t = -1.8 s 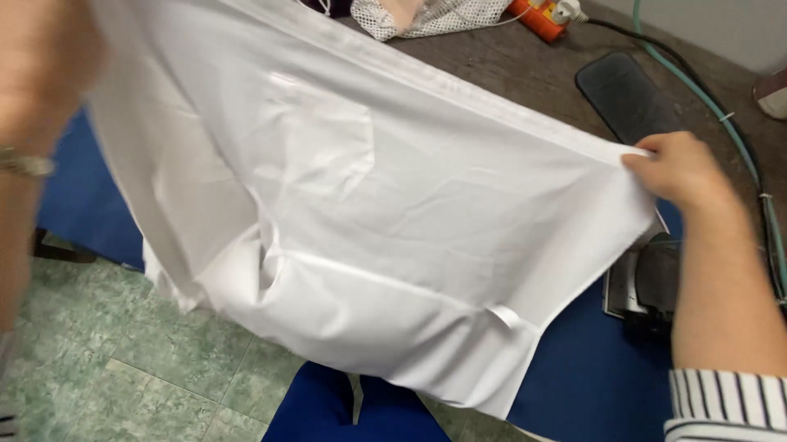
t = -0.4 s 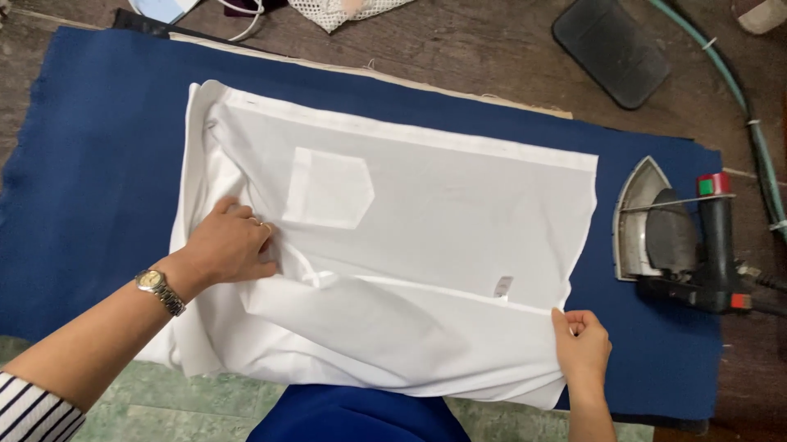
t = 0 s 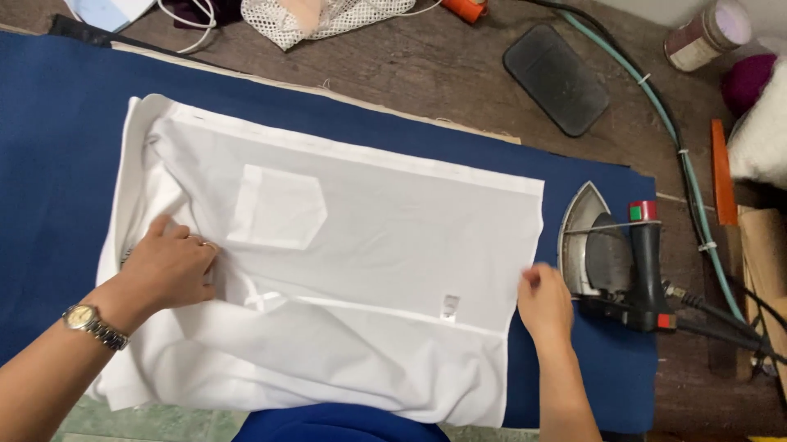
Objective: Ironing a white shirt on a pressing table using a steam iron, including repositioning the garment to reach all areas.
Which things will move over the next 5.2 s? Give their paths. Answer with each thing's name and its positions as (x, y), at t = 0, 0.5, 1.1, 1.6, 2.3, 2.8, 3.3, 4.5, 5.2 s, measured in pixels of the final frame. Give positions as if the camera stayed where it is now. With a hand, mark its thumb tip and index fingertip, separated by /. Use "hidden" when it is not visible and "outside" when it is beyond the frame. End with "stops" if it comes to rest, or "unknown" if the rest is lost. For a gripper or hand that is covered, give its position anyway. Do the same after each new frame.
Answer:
white shirt: (322, 268) (319, 261) (305, 264) (305, 264) (309, 271) (293, 273) (293, 264) (307, 246) (307, 246)
steam iron with black handle: (612, 260) (612, 260) (586, 258) (451, 285) (405, 273) (282, 260) (290, 252) (482, 242) (484, 238)
left hand: (208, 280)/(198, 271) (220, 267)/(234, 245) (302, 287)/(303, 281) (261, 285)/(260, 275) (230, 287)/(212, 247) (164, 226)/(128, 191) (150, 213)/(134, 199) (244, 191)/(240, 167) (264, 181)/(262, 150)
right hand: (526, 282)/(523, 276) (632, 207)/(655, 205) (588, 232)/(605, 269) (443, 306)/(479, 292) (385, 289)/(432, 287) (241, 270)/(294, 259) (247, 262)/(304, 241) (466, 242)/(489, 237) (477, 243)/(509, 244)

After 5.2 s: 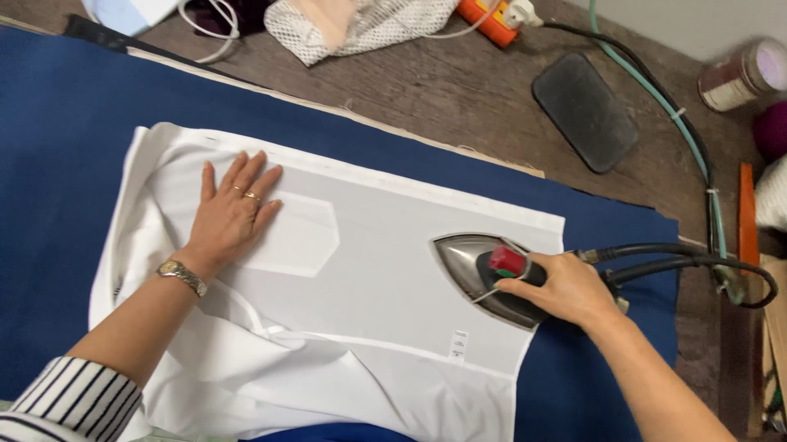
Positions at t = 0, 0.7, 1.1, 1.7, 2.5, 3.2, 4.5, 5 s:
white shirt: (326, 301) (326, 301) (326, 301) (326, 301) (244, 280) (224, 281) (240, 284) (225, 277)
steam iron with black handle: (502, 277) (316, 193) (380, 205) (541, 246) (275, 203) (277, 203) (259, 237) (193, 224)
left hand: (278, 200)/(279, 168) (220, 178)/(225, 156) (218, 175)/(214, 153) (238, 187)/(229, 165) (129, 149)/(130, 156) (124, 194)/(103, 201) (148, 239)/(116, 224) (117, 238)/(92, 217)
right hand: (496, 286)/(528, 287) (274, 179)/(328, 196) (347, 200)/(393, 203) (540, 250)/(555, 246) (242, 181)/(294, 195) (237, 179)/(289, 190) (223, 224)/(276, 236) (153, 215)/(206, 220)

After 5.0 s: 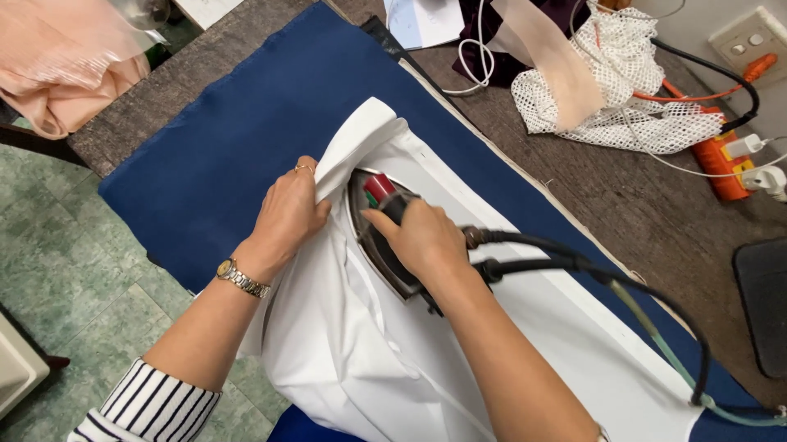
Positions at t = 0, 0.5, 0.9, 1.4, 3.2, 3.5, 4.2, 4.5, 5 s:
white shirt: (424, 307) (425, 309) (420, 310) (433, 310) (397, 300) (403, 331) outside outside outside
steam iron with black handle: (396, 233) (430, 275) (388, 254) (397, 230) outside outside outside stops
left hand: (322, 207)/(314, 181) (316, 207)/(311, 176) (328, 196)/(312, 174) (330, 164)/(322, 172) (298, 162)/(284, 173) unknown
right hand: (373, 211)/(406, 235) (413, 269)/(448, 284) (351, 249)/(401, 251) (359, 222)/(402, 224) outside outside outside outside outside

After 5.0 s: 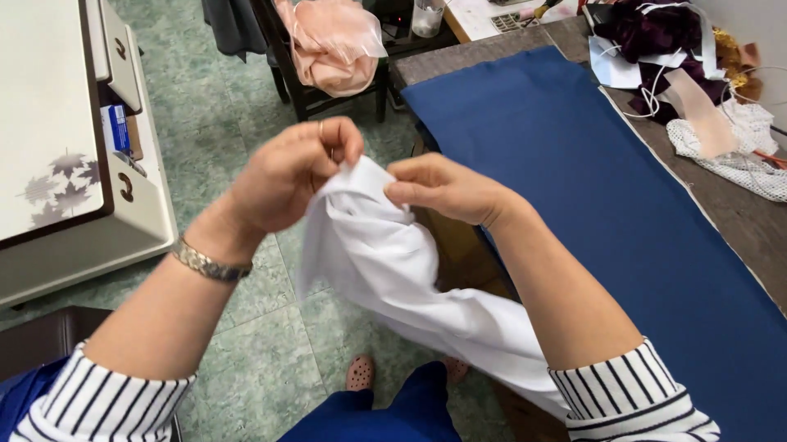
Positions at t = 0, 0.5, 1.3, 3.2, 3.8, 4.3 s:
white shirt: (400, 276) (372, 237) (509, 191) (629, 197) (589, 228) (592, 230)
left hand: (334, 170)/(356, 159) (411, 163)/(390, 179) (517, 114)/(520, 143) unknown
right hand: (389, 189)/(376, 196) (432, 157)/(433, 155) (491, 282)/(496, 258) (728, 312)/(713, 318) (674, 358)/(658, 363) (678, 360)/(661, 367)

